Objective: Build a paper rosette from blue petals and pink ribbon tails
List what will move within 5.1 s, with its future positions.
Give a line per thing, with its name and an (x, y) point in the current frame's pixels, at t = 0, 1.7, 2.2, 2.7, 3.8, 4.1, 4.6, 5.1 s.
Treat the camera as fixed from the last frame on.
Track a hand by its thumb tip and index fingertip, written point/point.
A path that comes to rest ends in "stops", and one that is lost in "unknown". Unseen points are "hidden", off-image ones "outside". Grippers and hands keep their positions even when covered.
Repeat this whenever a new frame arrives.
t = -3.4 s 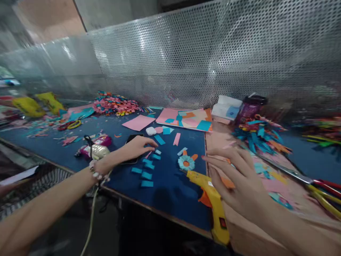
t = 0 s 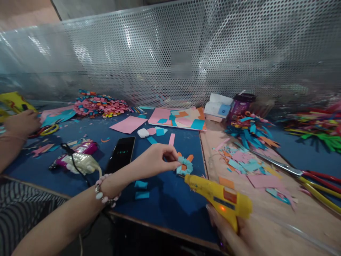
yellow hot glue gun: (224, 201) (225, 201) (227, 199) (249, 205) (227, 209) stops
small light blue paper petal strip: (179, 164) (180, 163) (180, 163) (173, 141) (188, 177) (188, 176) (191, 167) (192, 170)
left hand: (181, 165)/(178, 165) (182, 163)/(177, 163) (183, 162)/(178, 162) (174, 139)/(172, 140) (191, 170)/(184, 172) (191, 174)/(187, 173) (189, 167)/(192, 165) (189, 169)/(193, 167)
right hand: (210, 207)/(209, 198) (211, 204)/(207, 193) (214, 204)/(207, 206) (250, 235)/(255, 236) (202, 183)/(191, 180) (199, 183)/(192, 181) (197, 175)/(195, 178) (196, 171)/(196, 176)

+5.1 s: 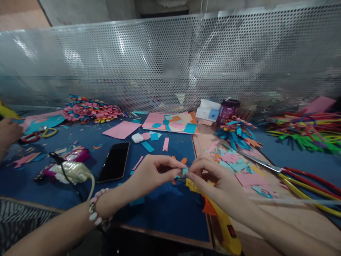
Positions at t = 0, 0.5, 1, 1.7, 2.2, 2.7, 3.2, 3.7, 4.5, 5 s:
left hand: (183, 171)/(186, 170) (183, 173)/(186, 170) (183, 173)/(187, 169) (182, 172)/(184, 171) (181, 173)/(184, 173) (183, 174)/(185, 173) (186, 177)/(181, 172) (185, 178)/(183, 176) stops
right hand: (189, 173)/(189, 178) (190, 171)/(190, 177) (190, 170)/(191, 175) (189, 171)/(190, 175) (191, 171)/(192, 171) (190, 170)/(191, 173) (193, 170)/(195, 175) (193, 171)/(195, 175) (192, 174)/(191, 173) (193, 174)/(192, 178)

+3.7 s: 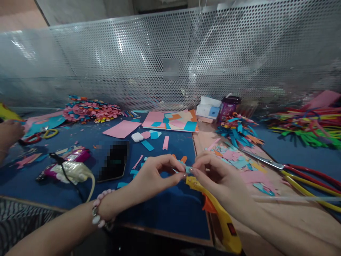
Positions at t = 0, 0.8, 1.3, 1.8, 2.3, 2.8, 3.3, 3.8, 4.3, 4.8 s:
left hand: (185, 177)/(183, 174) (183, 176)/(183, 174) (184, 178)/(183, 176) (182, 175)/(182, 175) (184, 177)/(185, 175) (183, 174)/(183, 174) (180, 175)/(184, 176) (181, 178)/(186, 178) (185, 170)/(185, 166) (187, 173)/(185, 170)
right hand: (193, 169)/(194, 173) (191, 173)/(190, 171) (192, 172)/(191, 176) (190, 172)/(188, 171) (192, 173)/(191, 178) (192, 172)/(188, 170) (196, 174)/(195, 173) (197, 175)/(194, 176) (198, 175)/(195, 177) (196, 178)/(193, 180)

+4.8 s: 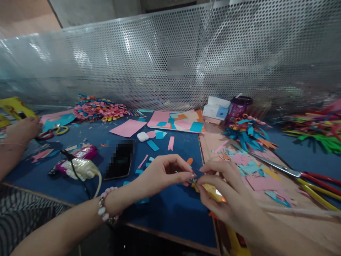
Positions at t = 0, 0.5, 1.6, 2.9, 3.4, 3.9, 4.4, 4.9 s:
small light blue paper petal strip: (194, 176) (169, 158) (152, 155) stops
smartphone with bright notched screen: hidden hidden hidden hidden (171, 143) (225, 150) (229, 151) (224, 154)
left hand: (194, 177)/(192, 173) (168, 157)/(170, 155) (151, 148)/(152, 151) unknown
right hand: (203, 182)/(200, 184) (212, 178)/(206, 177) (208, 182)/(199, 180) (212, 193)/(203, 194) (180, 150)/(170, 130) (242, 143)/(216, 142) (246, 147)/(223, 141) (235, 163)/(217, 144)

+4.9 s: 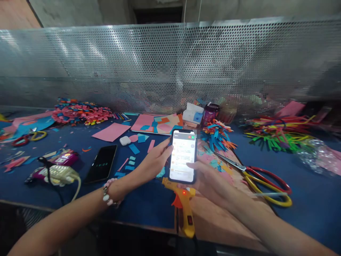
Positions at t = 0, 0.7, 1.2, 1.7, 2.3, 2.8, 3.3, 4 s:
smartphone with bright notched screen: (183, 156) (179, 163) (175, 169) (171, 171) (170, 173) (169, 181) (156, 213) (171, 199)
left hand: (175, 147)/(179, 139) (173, 151)/(176, 148) (164, 149)/(165, 158) (163, 152)/(168, 153) (160, 150)/(166, 155) (162, 149)/(161, 164) unknown
right hand: (187, 163)/(181, 148) (183, 171)/(178, 154) (178, 181)/(173, 163) (175, 183)/(169, 166) (174, 187)/(168, 166) (174, 201)/(166, 170) outside/(155, 194) (178, 236)/(171, 174)

